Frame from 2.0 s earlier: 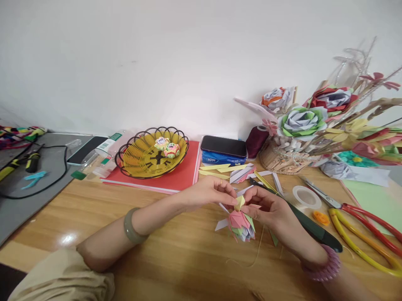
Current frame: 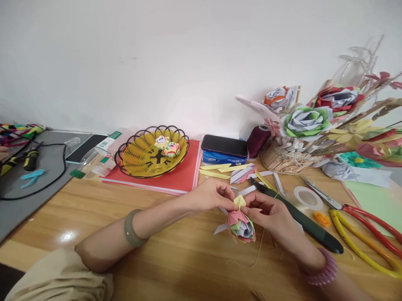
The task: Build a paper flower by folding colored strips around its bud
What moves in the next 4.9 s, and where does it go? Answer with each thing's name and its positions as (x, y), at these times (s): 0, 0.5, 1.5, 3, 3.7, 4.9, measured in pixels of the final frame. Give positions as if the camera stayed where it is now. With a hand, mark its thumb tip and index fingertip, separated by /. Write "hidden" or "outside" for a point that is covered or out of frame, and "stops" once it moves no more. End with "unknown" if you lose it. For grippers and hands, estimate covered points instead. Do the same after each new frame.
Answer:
multicolored paper flower bud with strip ends: (241, 223) (239, 222) (242, 212) (241, 192) (236, 213) (239, 214)
left hand: (241, 211)/(234, 204) (238, 209)/(232, 204) (241, 197)/(237, 196) (234, 188)/(228, 188) (235, 199)/(236, 194) (249, 205)/(239, 200)
right hand: (237, 208)/(241, 211) (236, 206)/(240, 208) (252, 200)/(253, 203) (247, 195)/(250, 210) (241, 200)/(236, 192) (247, 203)/(240, 194)

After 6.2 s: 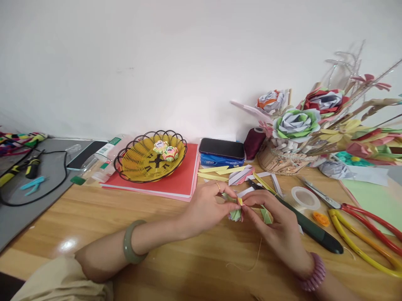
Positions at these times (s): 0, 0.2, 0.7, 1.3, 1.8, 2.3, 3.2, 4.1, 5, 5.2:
multicolored paper flower bud with strip ends: (236, 212) (234, 218) (234, 217) (231, 217) (232, 218) (234, 225) (245, 227) (235, 222) (231, 219) (232, 218)
left hand: (240, 205)/(235, 200) (246, 209)/(239, 204) (242, 207)/(238, 202) (242, 208)/(242, 206) (243, 212)/(242, 211) (242, 210)/(236, 207) (241, 215)/(238, 211) (240, 207)/(232, 205) (236, 207)/(231, 203) (236, 204)/(230, 202)
right hand: (244, 207)/(243, 208) (243, 211)/(244, 211) (242, 208)/(240, 211) (241, 210)/(241, 212) (241, 210)/(242, 214) (239, 209)/(241, 213) (241, 205)/(242, 209) (237, 208)/(237, 207) (233, 205)/(233, 206) (233, 204)/(233, 205)

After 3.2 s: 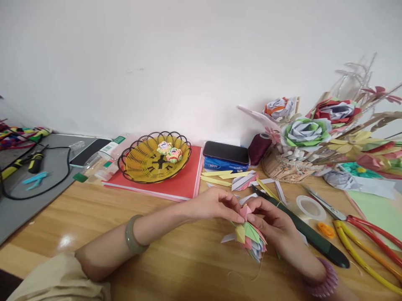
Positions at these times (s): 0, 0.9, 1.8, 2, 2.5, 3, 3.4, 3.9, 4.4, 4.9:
multicolored paper flower bud with strip ends: (250, 236) (239, 230) (235, 225) (236, 224) (234, 225) (234, 225) (234, 225) (241, 225) (246, 209) (243, 204)
left hand: (247, 222)/(243, 218) (245, 214)/(237, 211) (240, 214)/(235, 209) (240, 211)/(234, 208) (241, 211)/(233, 209) (243, 213)/(238, 210) (238, 213)/(230, 212) (241, 205)/(245, 205) (237, 207)/(239, 211) (237, 208)/(239, 215)
right hand: (247, 212)/(247, 217) (242, 215)/(242, 214) (237, 211)/(237, 212) (237, 210)/(236, 211) (236, 210)/(236, 211) (236, 211)/(239, 215) (237, 212)/(238, 215) (252, 217)/(243, 220) (262, 205)/(260, 202) (248, 206)/(249, 216)

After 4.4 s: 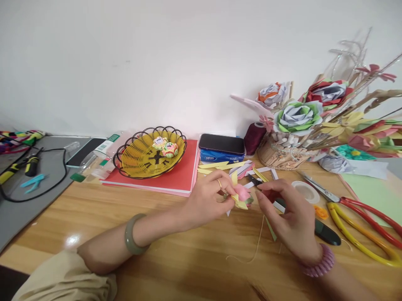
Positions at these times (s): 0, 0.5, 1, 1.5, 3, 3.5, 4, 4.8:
multicolored paper flower bud with strip ends: (241, 196) (238, 192) (239, 191) (240, 192) (230, 195) (237, 205) (238, 205) (238, 217)
left hand: (232, 195)/(235, 199) (232, 196)/(234, 203) (231, 192)/(230, 195) (231, 193)/(227, 194) (233, 180)/(231, 181) (240, 197)/(244, 199) (242, 196)/(245, 197) (242, 199)/(235, 200)
right hand: (256, 191)/(255, 189) (243, 193)/(245, 203) (247, 191)/(249, 201) (250, 193)/(253, 205) (239, 192)/(235, 195) (247, 200)/(243, 184) (247, 199)/(245, 195) (241, 203)/(240, 201)

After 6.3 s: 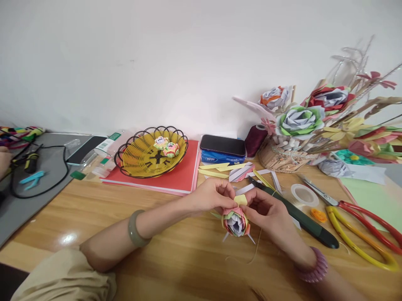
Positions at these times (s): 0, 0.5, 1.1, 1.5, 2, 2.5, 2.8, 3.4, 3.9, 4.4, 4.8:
multicolored paper flower bud with strip ends: (236, 220) (236, 218) (238, 199) (238, 197) (233, 194) (233, 196) (238, 191) (242, 205) (239, 214) (238, 211) (240, 218)
left hand: (241, 207)/(234, 200) (238, 206)/(230, 202) (245, 214)/(246, 184) (236, 200)/(249, 186) (240, 203)/(239, 186) (247, 211)/(240, 186) (243, 206)/(240, 177) (237, 184)/(244, 192) (242, 200)/(242, 196) (240, 200)/(242, 196) (245, 203)/(237, 200)
right hand: (237, 205)/(244, 207) (239, 204)/(242, 209) (257, 196)/(257, 190) (246, 195)/(246, 205) (243, 192)/(246, 206) (244, 194)/(247, 210) (257, 186)/(249, 183) (250, 193)/(241, 193) (238, 193)/(238, 193) (236, 194)/(236, 195) (242, 197)/(244, 203)

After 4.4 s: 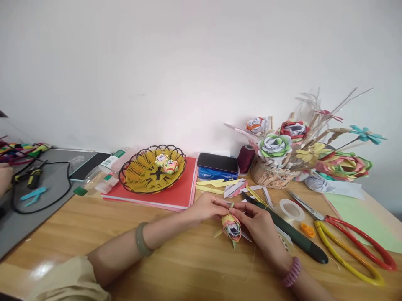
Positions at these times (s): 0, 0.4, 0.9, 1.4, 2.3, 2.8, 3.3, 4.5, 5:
multicolored paper flower bud with strip ends: (232, 226) (233, 232) (233, 237) (231, 232) (227, 234) (227, 237) (226, 231) (229, 213) (229, 214)
left hand: (233, 215)/(235, 211) (236, 217)/(230, 214) (235, 222)/(231, 219) (234, 219)/(229, 214) (229, 221)/(225, 220) (227, 223)/(224, 219) (226, 218)/(222, 215) (239, 225)/(229, 206) (240, 228)/(228, 207)
right hand: (229, 208)/(229, 210) (233, 211)/(236, 217) (232, 220)/(234, 223) (231, 217)/(234, 219) (227, 220)/(230, 221) (228, 220)/(232, 226) (227, 219)/(229, 222) (235, 209)/(238, 222) (236, 210)/(239, 223)

